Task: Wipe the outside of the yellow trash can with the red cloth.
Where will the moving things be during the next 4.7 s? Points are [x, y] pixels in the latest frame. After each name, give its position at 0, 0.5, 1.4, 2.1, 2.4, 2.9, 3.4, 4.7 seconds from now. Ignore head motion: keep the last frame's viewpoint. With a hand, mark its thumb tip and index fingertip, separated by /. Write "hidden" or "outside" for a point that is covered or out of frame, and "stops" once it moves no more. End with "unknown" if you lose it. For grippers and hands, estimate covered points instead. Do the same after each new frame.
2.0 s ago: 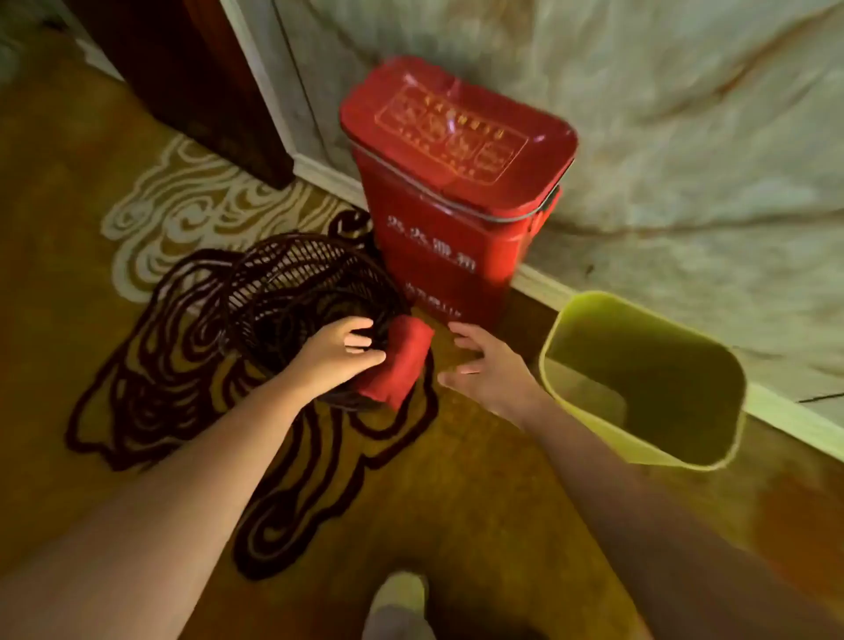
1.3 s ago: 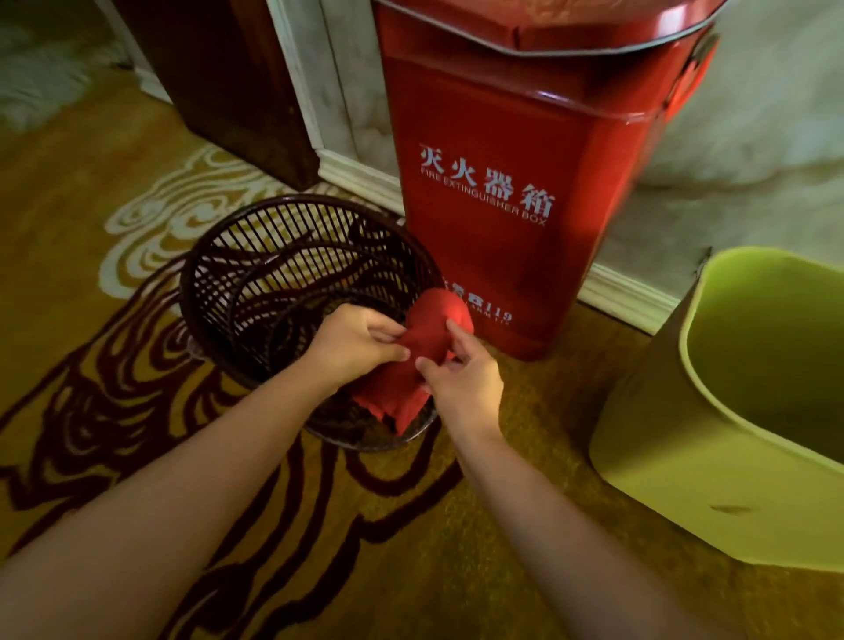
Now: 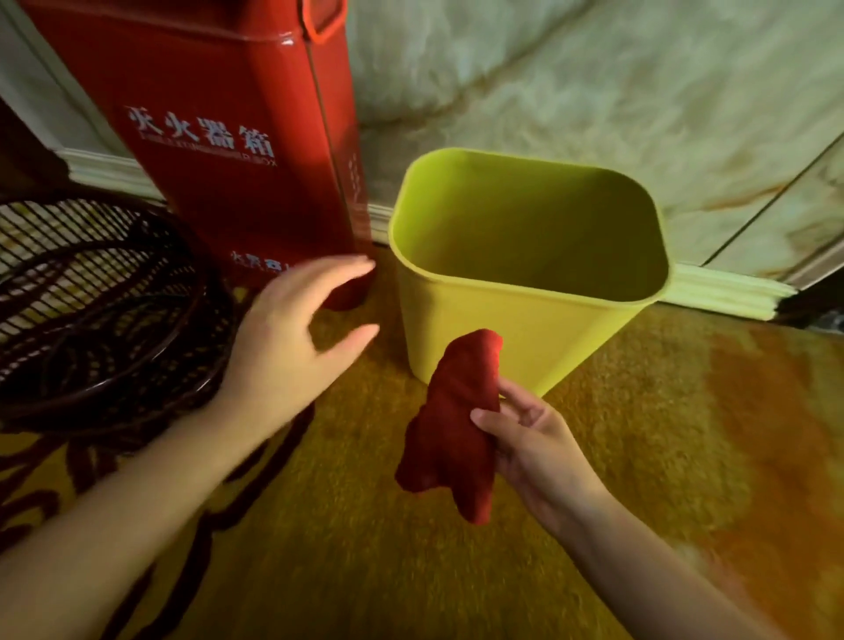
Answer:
red cloth: [456, 422] [596, 419] [528, 267] [528, 242] [576, 331] [640, 269] [673, 261] [723, 251]
yellow trash can: [522, 271] [513, 290] [465, 299] [466, 289] [497, 288] [514, 287] [541, 299] [570, 275]
left hand: [378, 320]/[373, 257] [506, 246]/[522, 245] [458, 225]/[480, 193] [448, 209]/[482, 169] [526, 194]/[567, 163] [498, 229]/[480, 224] [570, 198]/[632, 166] [589, 210]/[630, 180]
right hand: [466, 416]/[460, 374] [621, 420]/[612, 371] [493, 256]/[522, 200] [489, 227]/[513, 181] [561, 310]/[602, 291] [621, 256]/[664, 214] [697, 249]/[711, 205] [713, 237]/[766, 196]

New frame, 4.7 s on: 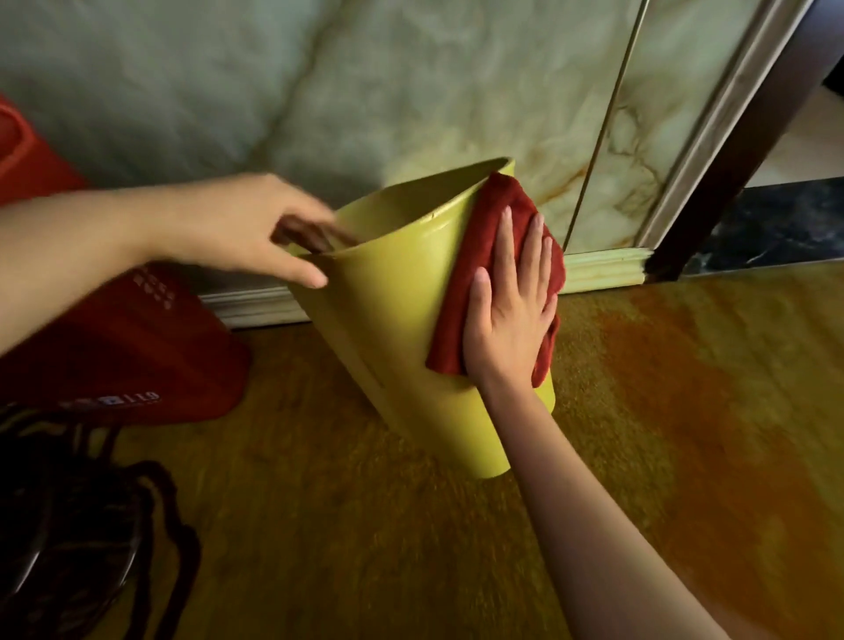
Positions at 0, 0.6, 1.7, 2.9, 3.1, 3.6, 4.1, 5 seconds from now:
red cloth: [497, 277] [487, 273] [362, 292] [456, 308] [442, 283] [436, 302] [460, 368] [497, 339]
yellow trash can: [422, 314] [397, 318] [320, 327] [351, 348] [362, 332] [370, 326] [392, 300] [385, 302]
left hand: [339, 281]/[377, 234] [431, 268]/[372, 256] [271, 215]/[267, 235] [282, 385]/[215, 382] [297, 325]/[239, 320] [303, 312]/[328, 312] [379, 299]/[407, 303] [385, 318]/[372, 322]
right hand: [480, 267]/[514, 212] [476, 263]/[506, 201] [346, 289]/[332, 242] [443, 287]/[431, 288] [443, 277]/[434, 255] [419, 319]/[465, 259] [438, 357]/[481, 318] [513, 306]/[509, 283]

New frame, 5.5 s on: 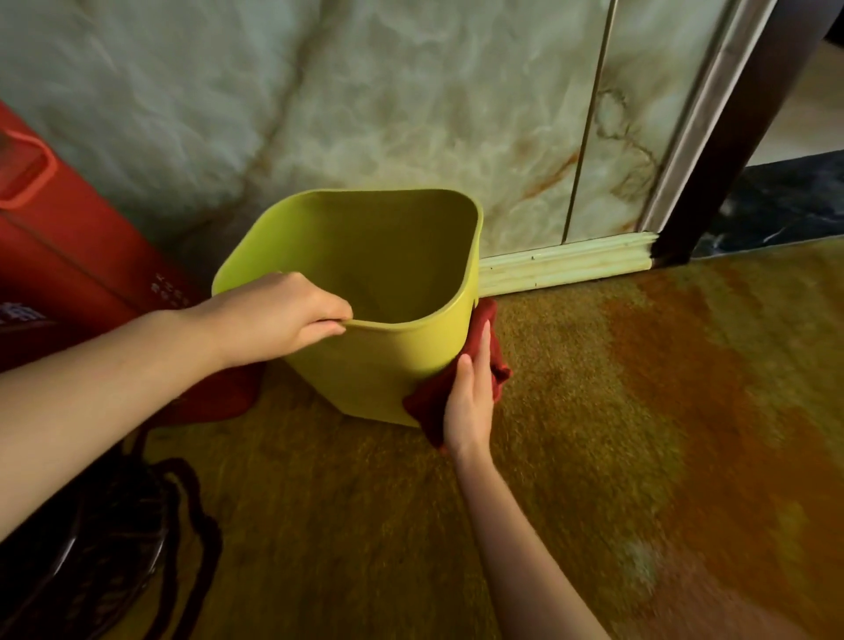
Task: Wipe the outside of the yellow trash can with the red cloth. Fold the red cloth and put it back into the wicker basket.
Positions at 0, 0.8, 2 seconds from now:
red cloth: [458, 376] [408, 418] outside
left hand: [346, 324]/[342, 336] [372, 417]/[362, 396] outside
right hand: [467, 349]/[487, 317] [407, 440]/[446, 369] outside

